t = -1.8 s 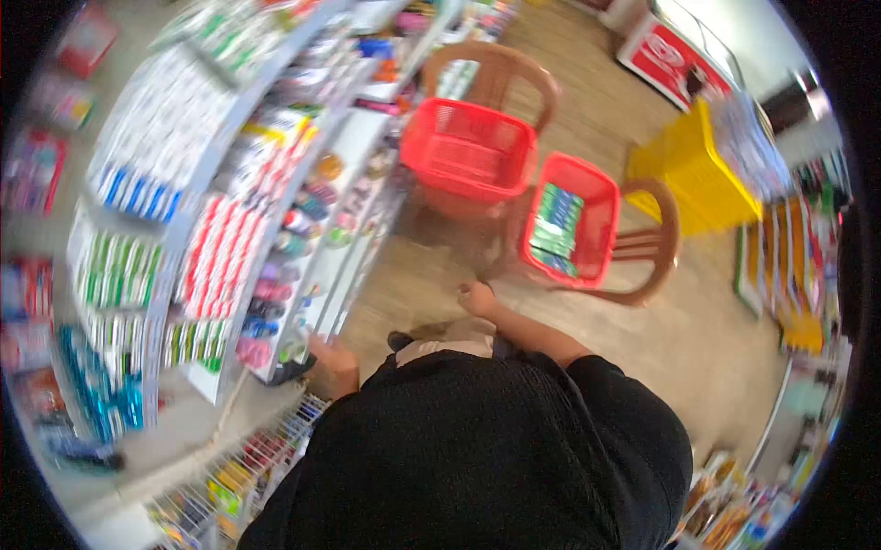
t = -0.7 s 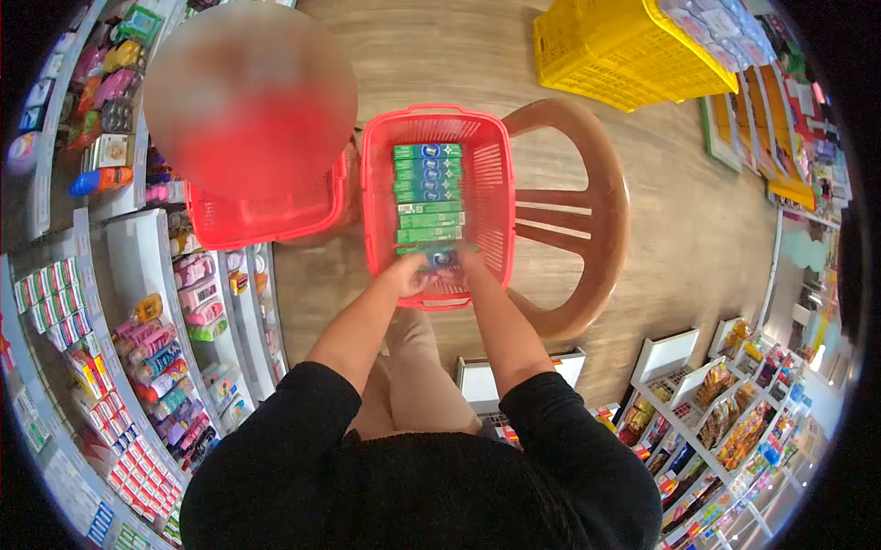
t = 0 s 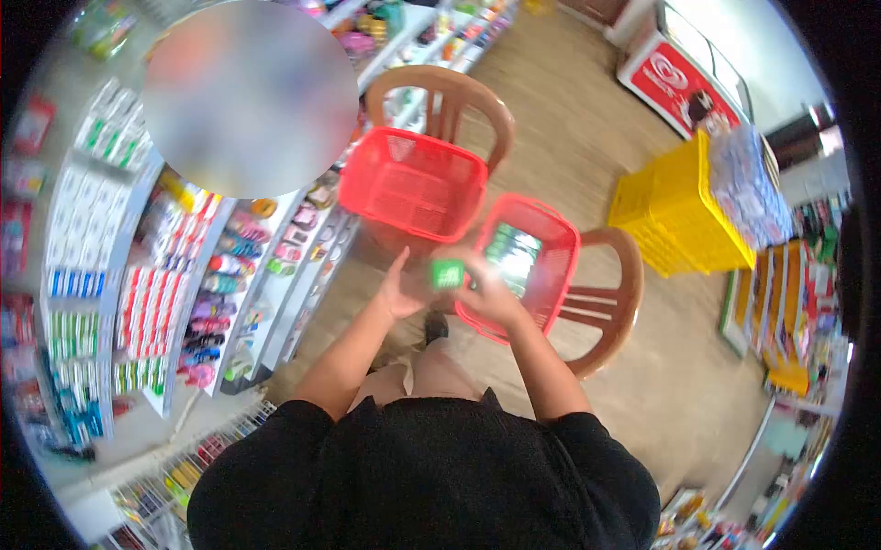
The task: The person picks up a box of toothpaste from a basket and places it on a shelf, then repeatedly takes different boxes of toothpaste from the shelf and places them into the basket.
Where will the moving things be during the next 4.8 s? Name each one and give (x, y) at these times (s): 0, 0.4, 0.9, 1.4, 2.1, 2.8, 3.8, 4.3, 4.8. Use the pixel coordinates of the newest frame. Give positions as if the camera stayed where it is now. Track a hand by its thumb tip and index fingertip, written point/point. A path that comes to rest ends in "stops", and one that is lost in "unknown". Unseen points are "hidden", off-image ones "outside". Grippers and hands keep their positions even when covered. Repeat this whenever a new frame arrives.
green Closeup toothpaste box: (446, 274) (235, 345) (195, 449) (137, 428) (141, 382) stops
left hand: (409, 245)/(440, 258) (218, 318)/(225, 304) (223, 462)/(211, 443) (149, 435)/(143, 421) (142, 384)/(145, 375) (140, 389)/(150, 382) (141, 397)/(148, 388) stops
right hand: (450, 288)/(445, 256) (284, 353)/(262, 313) (182, 404)/(179, 392) (159, 408)/(156, 400) (160, 382)/(160, 371) (173, 399)/(168, 382) (171, 413)/(160, 383) (172, 415)/(160, 384) (157, 413)/(155, 376)

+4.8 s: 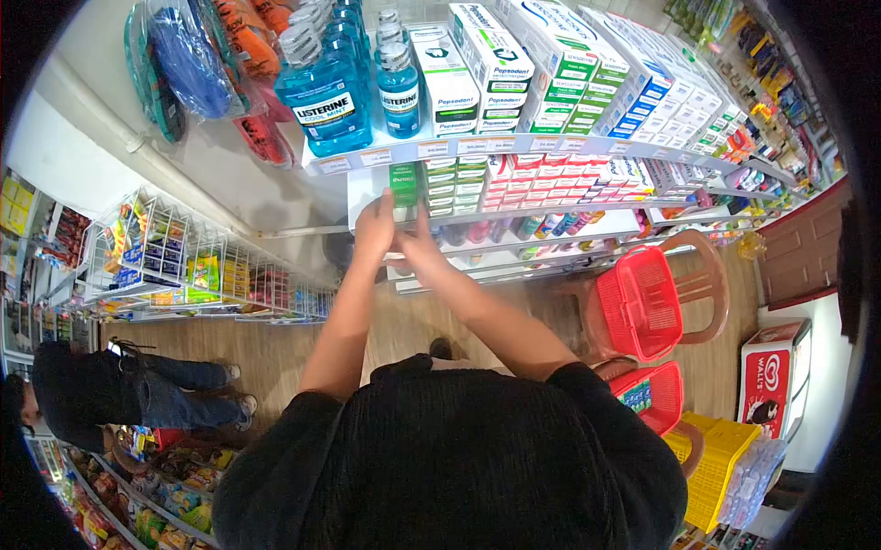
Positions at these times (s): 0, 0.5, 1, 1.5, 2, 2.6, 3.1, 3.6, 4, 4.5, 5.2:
green Closeup toothpaste box: hidden hidden hidden hidden hidden hidden hidden (624, 416) (604, 416) (655, 410) (624, 316)
left hand: (384, 187)/(393, 197) (383, 190)/(398, 206) (382, 198)/(400, 218) (385, 201)/(397, 217) (389, 203)/(393, 215) (395, 237)/(383, 223) (545, 372)/(534, 371) (626, 410)/(618, 412) (605, 406)/(597, 410) (650, 404)/(641, 405) (623, 289)/(627, 278)
right hand: (389, 228)/(421, 199) (392, 244)/(421, 202) (394, 250)/(425, 212) (397, 250)/(425, 213) (397, 254)/(423, 214) (428, 288)/(439, 244) (567, 401)/(570, 390) (622, 431)/(618, 430) (613, 419)/(602, 422) (657, 418)/(657, 425) (615, 378)/(618, 367)

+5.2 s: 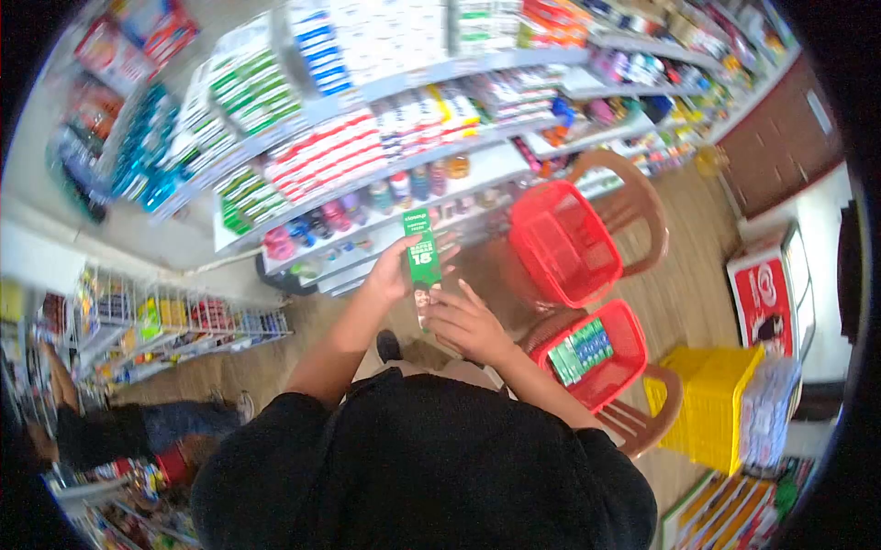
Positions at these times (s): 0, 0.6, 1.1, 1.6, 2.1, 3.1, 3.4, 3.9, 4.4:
green Closeup toothpaste box: (423, 261) (246, 310) (195, 259) (212, 212) (222, 210) stops
left hand: (419, 233)/(436, 220) (233, 348)/(239, 326) (200, 293)/(203, 263) (209, 210)/(212, 204) (208, 206)/(216, 197) (214, 197)/(227, 189) (214, 198)/(226, 190) (236, 264)/(235, 251) (458, 355)/(454, 345)
right hand: (443, 333)/(429, 320) (279, 271)/(272, 270) (227, 257)/(213, 238) (223, 247)/(218, 215) (228, 239)/(237, 207) (227, 237)/(234, 203) (234, 237)/(239, 204) (324, 292)/(328, 268) (537, 378)/(536, 376)

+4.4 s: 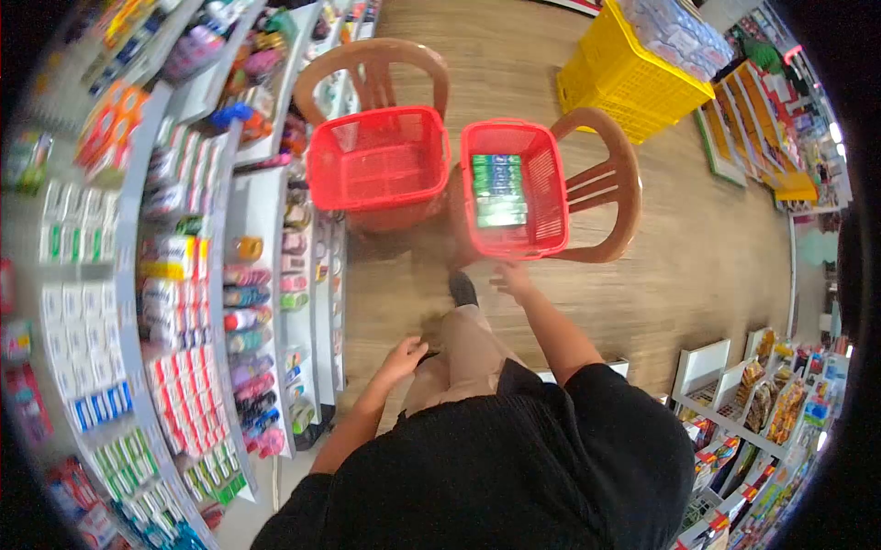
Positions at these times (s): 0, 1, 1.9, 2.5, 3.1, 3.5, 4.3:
green Closeup toothpaste box: (501, 220) (515, 192) (276, 434) (280, 526) (226, 511) (223, 504) (214, 492)
left hand: (426, 341)/(418, 334) (513, 208)/(513, 216) (304, 468)/(284, 466) (271, 549)/(261, 547) (233, 527)/(223, 517) (234, 524)/(219, 518) (221, 503)/(208, 498)
right hand: (495, 264)/(493, 260) (523, 175)/(535, 172) (250, 421)/(230, 386) (274, 521)/(260, 512) (239, 531)/(229, 513) (238, 520)/(217, 505) (221, 506)/(200, 498)

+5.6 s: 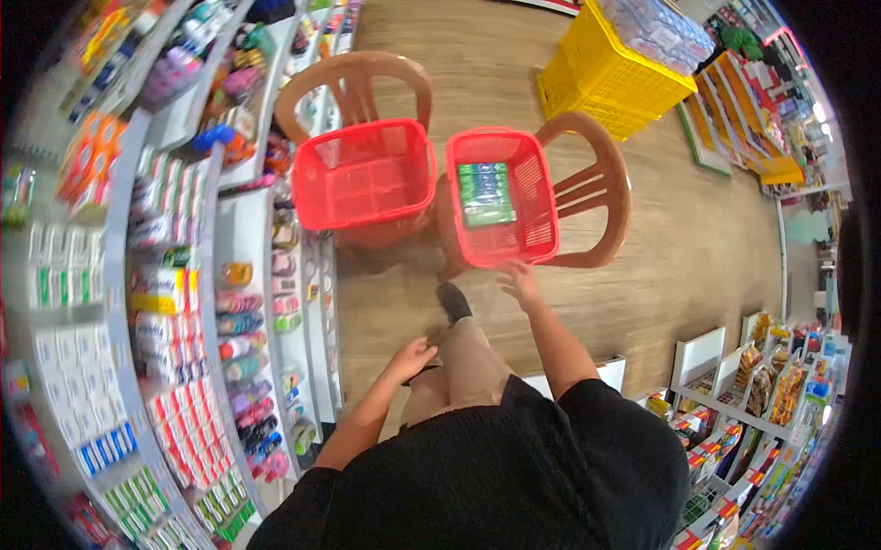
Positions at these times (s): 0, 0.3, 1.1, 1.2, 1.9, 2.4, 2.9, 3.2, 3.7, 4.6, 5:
green Closeup toothpaste box: (490, 219) (490, 219) (500, 200) (492, 190) (307, 367) (302, 534) (250, 545) (236, 539) (226, 540) stops
left hand: (435, 346)/(428, 337) (490, 231)/(486, 233) (499, 217)/(501, 225) (487, 212)/(496, 220) (287, 409)/(275, 391) outside/(284, 547) outside outside/(222, 543) outside outside/(230, 549) (245, 545)/(233, 543)
right hand: (505, 266)/(503, 259) (519, 221)/(518, 217) (514, 184)/(519, 180) (499, 174)/(503, 167) (337, 340)/(313, 351) (328, 529)/(306, 534) outside outside outside/(222, 546) (233, 542)/(218, 539) (240, 536)/(222, 534)

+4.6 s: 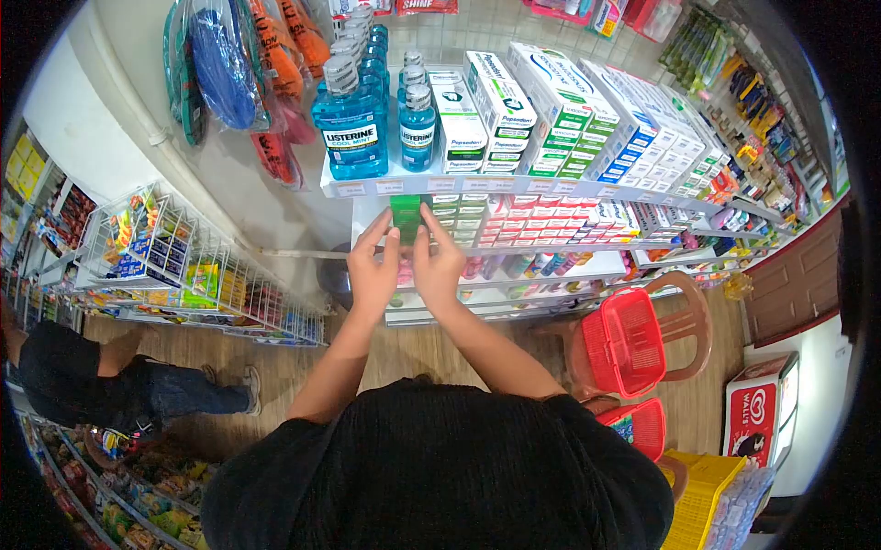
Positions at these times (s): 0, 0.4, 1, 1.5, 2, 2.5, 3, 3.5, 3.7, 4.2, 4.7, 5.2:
green Closeup toothpaste box: (632, 427) (632, 427) (632, 427) (632, 427) (632, 427) (632, 427) (633, 429) (654, 437) (674, 421) (619, 362) (477, 362) (357, 295)
left hand: (395, 228)/(388, 208) (401, 238)/(391, 215) (405, 240)/(395, 218) (474, 358)/(469, 346) (575, 437)/(565, 430) (632, 427)/(624, 413) (632, 427)/(627, 423) (640, 450)/(630, 424) (651, 425)/(639, 419) (619, 330)/(623, 330) (444, 375)/(438, 353) (349, 331)/(348, 300)
right hand: (422, 226)/(424, 203) (423, 238)/(427, 211) (428, 241)/(429, 214) (526, 384)/(527, 372) (605, 469)/(607, 466) (626, 447)/(626, 451) (634, 435)/(631, 443) (666, 437)/(664, 447) (681, 415)/(685, 420) (610, 406)/(617, 396) (521, 342)/(517, 337) (440, 294)/(440, 263)

